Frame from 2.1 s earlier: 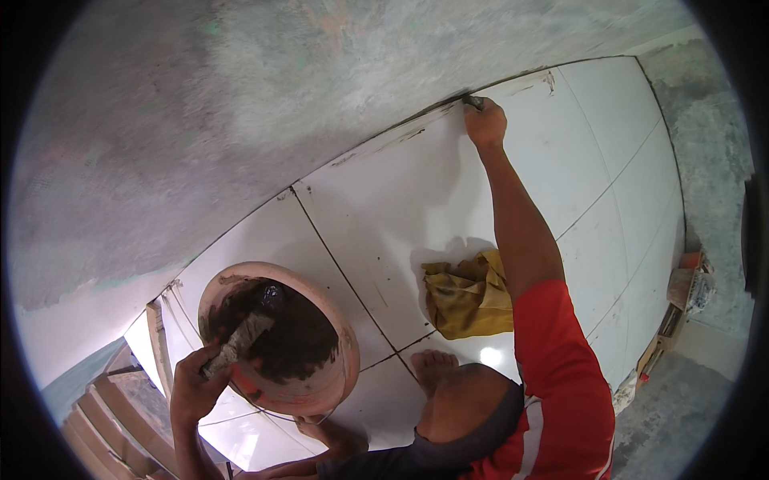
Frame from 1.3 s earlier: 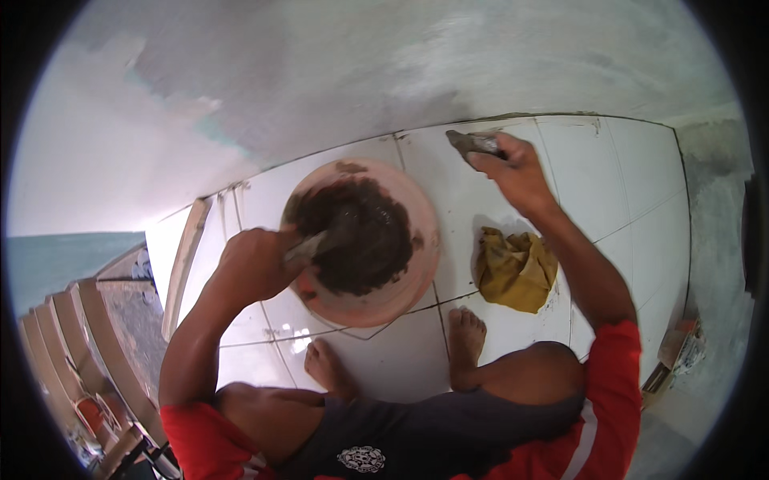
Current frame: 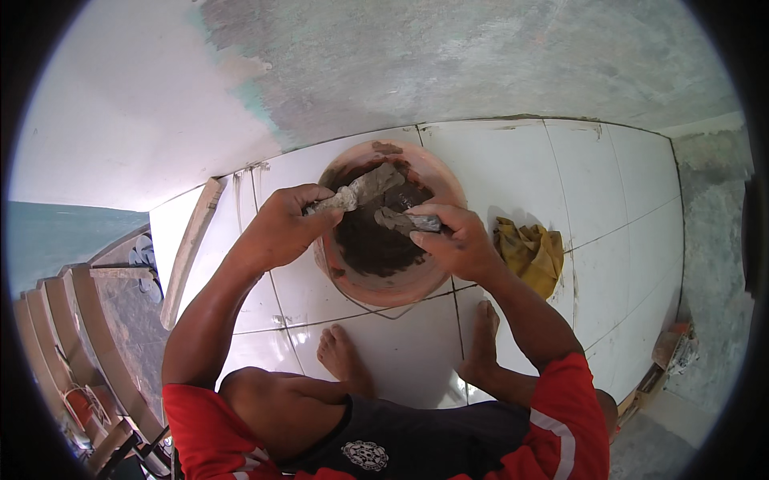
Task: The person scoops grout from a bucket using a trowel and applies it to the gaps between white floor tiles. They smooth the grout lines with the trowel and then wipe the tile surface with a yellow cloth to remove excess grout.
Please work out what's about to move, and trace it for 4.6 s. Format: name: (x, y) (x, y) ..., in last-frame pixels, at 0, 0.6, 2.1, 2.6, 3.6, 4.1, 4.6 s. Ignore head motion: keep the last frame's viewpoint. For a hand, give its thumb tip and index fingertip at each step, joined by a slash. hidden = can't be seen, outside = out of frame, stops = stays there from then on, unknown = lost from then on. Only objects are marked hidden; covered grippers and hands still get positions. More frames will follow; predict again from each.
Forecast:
long narrow putty knife: (352, 196) (342, 213) (228, 240) (254, 208) (260, 227) (237, 215) (246, 202)
small triangular scraper trowel: (406, 221) (491, 128) (416, 137) (393, 138) (320, 193) (352, 201) (420, 134)
left hand: (338, 215)/(334, 208) (319, 233)/(318, 208) (213, 260)/(212, 250) (240, 236)/(246, 233) (252, 253)/(259, 251) (235, 237)/(237, 233) (238, 225)/(245, 223)
right hand: (419, 237)/(410, 214) (485, 133)/(488, 134) (413, 139)/(418, 139) (391, 144)/(390, 139) (325, 209)/(315, 182) (365, 209)/(348, 196) (414, 140)/(418, 138)

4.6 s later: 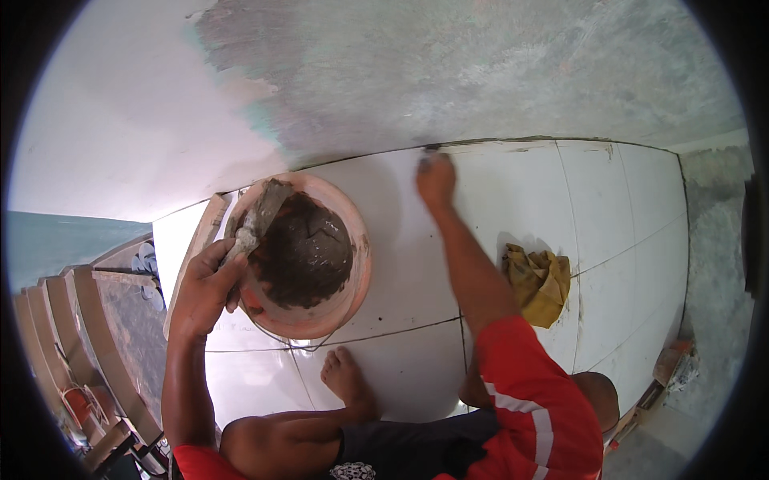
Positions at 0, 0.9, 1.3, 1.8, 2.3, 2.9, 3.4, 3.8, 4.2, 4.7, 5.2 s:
pink plastic grout bucket: (299, 254) (299, 254) (299, 254) (299, 254) (299, 254) (305, 252) (488, 217) (504, 219) stops
long narrow putty knife: (251, 230) (235, 234) (231, 239) (231, 235) (237, 234) (256, 247) (453, 225) (463, 211) (340, 217) (346, 251) (332, 269)
small triangular scraper trowel: (429, 155) (427, 162) (496, 147) (375, 166) (388, 170) (390, 216) (572, 182) (589, 186) (457, 226) (396, 245) (387, 234)
left hand: (243, 255)/(250, 251) (228, 259)/(235, 255) (221, 265)/(228, 259) (222, 263)/(230, 259) (230, 262)/(235, 260) (249, 266)/(255, 261) (445, 246)/(441, 238) (454, 231)/(445, 225) (336, 254)/(333, 224) (318, 279)/(319, 255) (312, 282)/(333, 278)
right hand: (423, 162)/(427, 159) (423, 168)/(428, 167) (490, 150)/(494, 149) (374, 171)/(378, 170) (381, 176)/(383, 174) (403, 225)/(393, 205) (578, 190)/(576, 177) (590, 193)/(592, 185) (470, 239)/(463, 221) (420, 250)/(405, 234) (391, 258)/(392, 228)

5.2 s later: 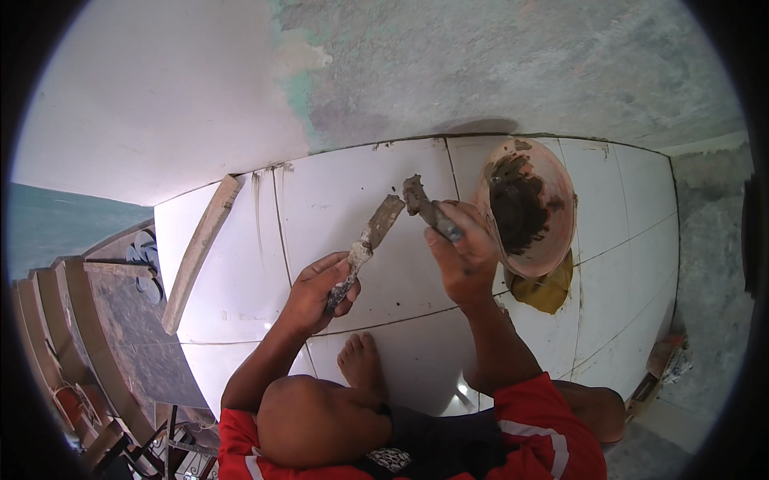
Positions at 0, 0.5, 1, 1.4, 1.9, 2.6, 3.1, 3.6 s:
long narrow putty knife: (364, 247) (349, 245) (353, 237) (327, 262) (386, 341) (380, 343) (371, 340) (369, 341)
small triangular scraper trowel: (430, 210) (402, 238) (394, 239) (414, 187) (363, 159) (331, 159) (430, 145) (295, 171)
left hand: (344, 260)/(363, 258) (332, 251)/(350, 256) (346, 257)/(348, 252) (322, 283)/(325, 278) (376, 359)/(379, 349) (375, 356)/(379, 343) (366, 358)/(367, 347) (366, 355)/(367, 345)
right hand: (432, 234)/(436, 203) (424, 256)/(408, 237) (403, 253)/(395, 236) (420, 193)/(416, 187) (365, 164)/(372, 164) (325, 162)/(331, 160) (414, 147)/(416, 150) (291, 173)/(300, 175)

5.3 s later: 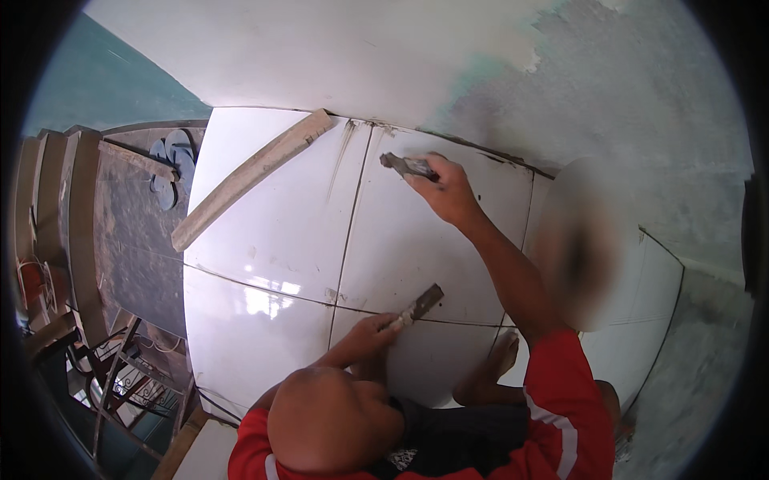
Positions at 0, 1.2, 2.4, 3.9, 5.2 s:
long narrow putty knife: (408, 314) (414, 319) (402, 311) (413, 323) (379, 268)
small triangular scraper trowel: (408, 167) (444, 142) (531, 181) (340, 247) (611, 273)
long wooden plank: (248, 175) (248, 175) (248, 175) (248, 175) (276, 193)
left hand: (399, 323)/(400, 315) (402, 332)/(403, 320) (397, 325)/(398, 319) (407, 329)/(411, 316) (275, 211)/(274, 175)
right hand: (416, 182)/(410, 167) (449, 159)/(445, 155) (521, 182)/(524, 180) (359, 255)/(348, 250) (606, 278)/(607, 266)

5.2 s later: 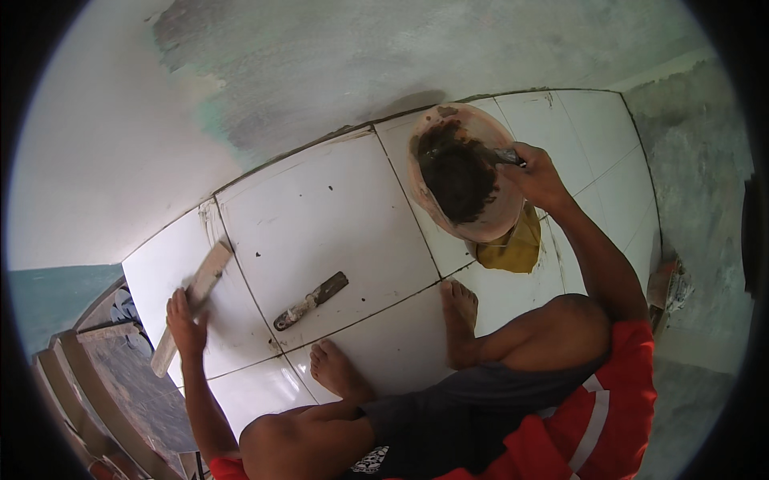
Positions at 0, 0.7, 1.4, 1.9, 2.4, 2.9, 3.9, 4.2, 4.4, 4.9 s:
pink plastic grout bucket: (467, 173) (449, 173) (447, 174) (444, 164) (455, 154) (457, 147) stops
long narrow putty knife: (310, 301) (316, 219) (424, 182) (421, 162) (439, 140) (455, 127) (394, 155) (396, 171) stops
small triangular scraper trowel: (505, 156) (501, 114) (499, 119) (499, 120) (527, 122) (536, 124) (508, 130) (496, 137) (474, 144) (501, 133)
long wooden plank: (192, 302) (186, 311) (180, 318) stops
left hand: (203, 315)/(183, 290) (319, 247)/(312, 216) (456, 182)/(451, 185) (457, 168)/(453, 164) (475, 168)/(458, 140) (459, 170)/(476, 127) (433, 185)/(407, 179) (433, 197)/(415, 196) (420, 197)/(407, 197) (420, 197)/(400, 182)
right hand: (501, 165)/(496, 151) (503, 122)/(499, 113) (498, 124)/(494, 116) (498, 125)/(494, 116) (526, 125)/(522, 119) (546, 124)/(537, 122) (523, 137)/(512, 124) (498, 157)/(498, 128) (499, 165)/(491, 138) (508, 153)/(506, 132)

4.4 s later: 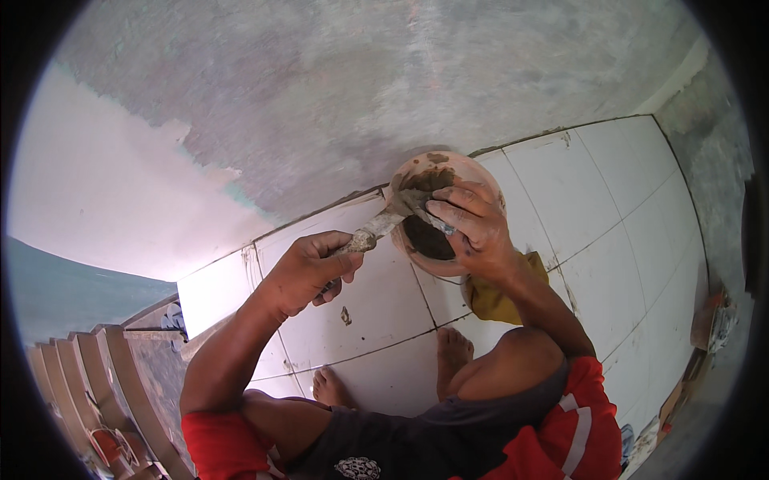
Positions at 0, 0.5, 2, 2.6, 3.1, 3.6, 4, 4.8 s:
long narrow putty knife: (370, 233) (383, 230) (312, 345) (286, 344) stops
small triangular scraper trowel: (423, 210) (460, 194) (222, 284) (182, 279) stops
left hand: (360, 258)/(362, 257) (374, 256)/(368, 244) (313, 367)/(305, 353) (292, 362)/(282, 352) stops
right hand: (455, 225)/(432, 204) (467, 213)/(465, 193) (223, 279)/(222, 277) (193, 280)/(189, 279) stops

